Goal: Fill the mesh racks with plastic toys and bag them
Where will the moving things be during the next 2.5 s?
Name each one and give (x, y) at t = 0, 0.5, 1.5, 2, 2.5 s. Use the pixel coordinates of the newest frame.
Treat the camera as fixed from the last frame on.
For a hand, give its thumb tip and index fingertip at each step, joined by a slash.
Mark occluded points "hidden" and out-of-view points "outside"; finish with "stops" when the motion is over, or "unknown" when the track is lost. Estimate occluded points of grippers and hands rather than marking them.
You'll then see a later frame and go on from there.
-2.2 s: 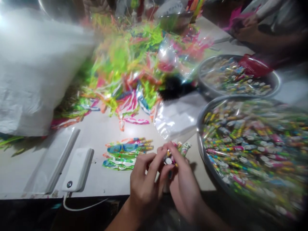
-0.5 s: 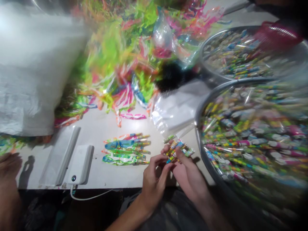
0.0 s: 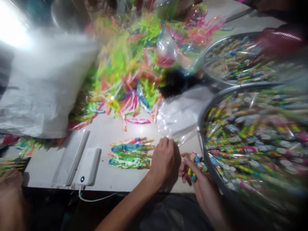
bunch of white-capped patterned pens: (196, 164) (177, 168) (172, 162) (176, 166) (169, 168)
pink and white plastic toy: (138, 121) (138, 121) (152, 156) (157, 165) (156, 168)
left hand: (171, 151)/(174, 147) (159, 170)/(171, 165) (142, 168)/(150, 160) (145, 172)/(148, 161) (142, 173)/(144, 169)
right hand: (183, 156)/(181, 158) (171, 167)/(172, 166) (152, 158)/(157, 151) (153, 163)/(158, 161) (153, 173)/(158, 166)

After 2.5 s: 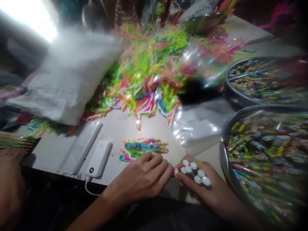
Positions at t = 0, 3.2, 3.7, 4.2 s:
bunch of white-capped patterned pens: (194, 173) hidden hidden (180, 153)
pink and white plastic toy: (172, 172) (141, 153) stops

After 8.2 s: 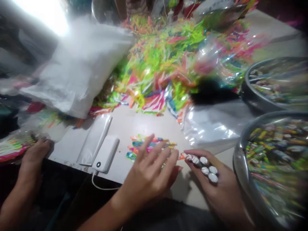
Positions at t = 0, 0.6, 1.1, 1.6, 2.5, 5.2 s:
bunch of white-capped patterned pens: (203, 167) (193, 175) hidden hidden (203, 168) (197, 164)
orange and white plastic toy: (180, 157) (173, 162) (137, 187) stops
green and white plastic toy: hidden hidden (140, 101) (145, 102) (160, 151) (138, 171)
left hand: (173, 165)/(179, 153) (167, 161)/(170, 159) (150, 120)/(153, 116) (150, 113)/(152, 114) (178, 159)/(161, 141) (165, 111)/(161, 112)
right hand: (190, 162)/(188, 156) (189, 176)/(181, 163) unknown

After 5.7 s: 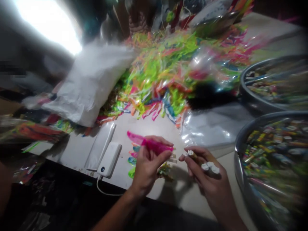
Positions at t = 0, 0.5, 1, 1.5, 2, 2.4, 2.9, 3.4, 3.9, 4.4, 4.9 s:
bunch of white-capped patterned pens: (204, 164) (198, 175) (200, 182) (187, 179) (173, 144) (171, 145) (184, 142) (184, 143) (212, 162) (209, 165) (205, 169)
orange and white plastic toy: (132, 188) (132, 188) (132, 188) (132, 188) (144, 183) (151, 181) (154, 188) (147, 182) stops
pink and white plastic toy: (150, 144) (142, 168) (139, 174) (138, 163) (147, 142) (151, 144) stops
pink and white plastic toy: hidden hidden hidden hidden hidden hidden (154, 113) (154, 108) (155, 124) (170, 152) (171, 164)
left hand: (171, 150)/(162, 143) (172, 171)/(158, 169) (173, 172)/(160, 174) (165, 164)/(158, 162) (149, 184)/(150, 172) (145, 188)/(154, 178) (162, 194)/(160, 169) (159, 116)/(158, 111) (161, 125)/(160, 121) (172, 160)/(176, 153) (172, 165)/(174, 158)
right hand: (188, 159)/(188, 152) (179, 170)/(178, 161) (181, 171)/(179, 163) (173, 175)/(170, 168) (164, 144)/(167, 143) (165, 146)/(167, 144) (175, 138)/(176, 133) (175, 141)/(178, 132) (190, 154)/(191, 145) (186, 156)/(187, 149) (183, 161)/(182, 153)

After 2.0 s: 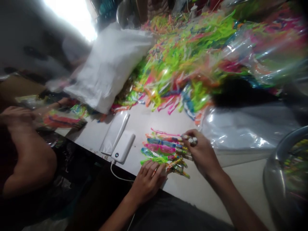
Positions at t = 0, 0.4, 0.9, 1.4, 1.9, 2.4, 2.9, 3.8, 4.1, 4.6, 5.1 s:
bunch of white-capped patterned pens: (192, 141) (189, 141) (205, 140) (206, 140) (253, 167) (256, 170) (251, 174) (233, 180) (218, 171) (205, 160) (200, 159)
orange and white plastic toy: (161, 175) (168, 173) (169, 181) (163, 174) stops
pink and white plastic toy: (166, 134) (173, 137) stops
pink and white plastic toy: hidden hidden (174, 105) (173, 100) (180, 116) (206, 148) (210, 161) (196, 161) (187, 155) (182, 149) (180, 145)
left hand: (162, 175)/(165, 165) (159, 179)/(169, 171) (175, 187)/(176, 163) (177, 109)/(176, 104) (185, 119)/(182, 113) (202, 157)/(206, 150) (202, 163)/(206, 155) (193, 163)/(196, 158) (186, 159)/(191, 157) (178, 156)/(181, 157) (172, 157)/(181, 155)
right hand: (182, 139)/(184, 138) (183, 141)/(184, 140) (196, 135)/(196, 129) (197, 138)/(199, 129) (224, 154)/(222, 144) (224, 156)/(222, 147) (218, 160)/(216, 151) (206, 165)/(203, 158) (197, 163)/(195, 155) (190, 155)/(186, 149) (188, 154)/(185, 148)

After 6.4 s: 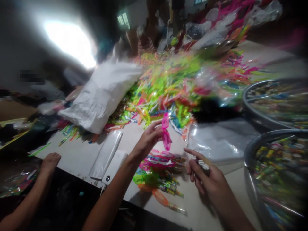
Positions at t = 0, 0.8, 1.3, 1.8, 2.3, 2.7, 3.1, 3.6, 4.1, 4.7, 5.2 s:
bunch of white-capped patterned pens: (202, 166) (225, 181) (221, 184) (206, 185) (186, 143) (185, 138) (190, 177) (205, 184) (206, 188) (208, 180) (209, 186)
pink and white plastic toy: (166, 132) (186, 169) (181, 172) (178, 172) (152, 156) (160, 153) hidden hidden hidden hidden hidden
orange and white plastic toy: (187, 130) (187, 130) (187, 130) (187, 130) (187, 130) (187, 127) (168, 137) (162, 154) (166, 160) (167, 162) (163, 159)
left hand: (163, 129)/(165, 122) (182, 177)/(189, 167) (183, 178)/(189, 167) (177, 177)/(184, 168) (154, 164)/(165, 156) (155, 162)/(165, 156) (160, 148)/(164, 140) (161, 154)/(158, 139) (169, 162)/(167, 148) (174, 164)/(175, 154) (158, 155)/(163, 149)
right hand: (190, 159)/(185, 150) (203, 169)/(197, 161) (199, 175)/(192, 165) (194, 179)/(184, 170) (184, 142)/(181, 135) (189, 141)/(183, 136) (187, 170)/(174, 159) (189, 176)/(186, 162) (192, 176)/(183, 168) (188, 170)/(182, 165) (189, 173)/(186, 166)

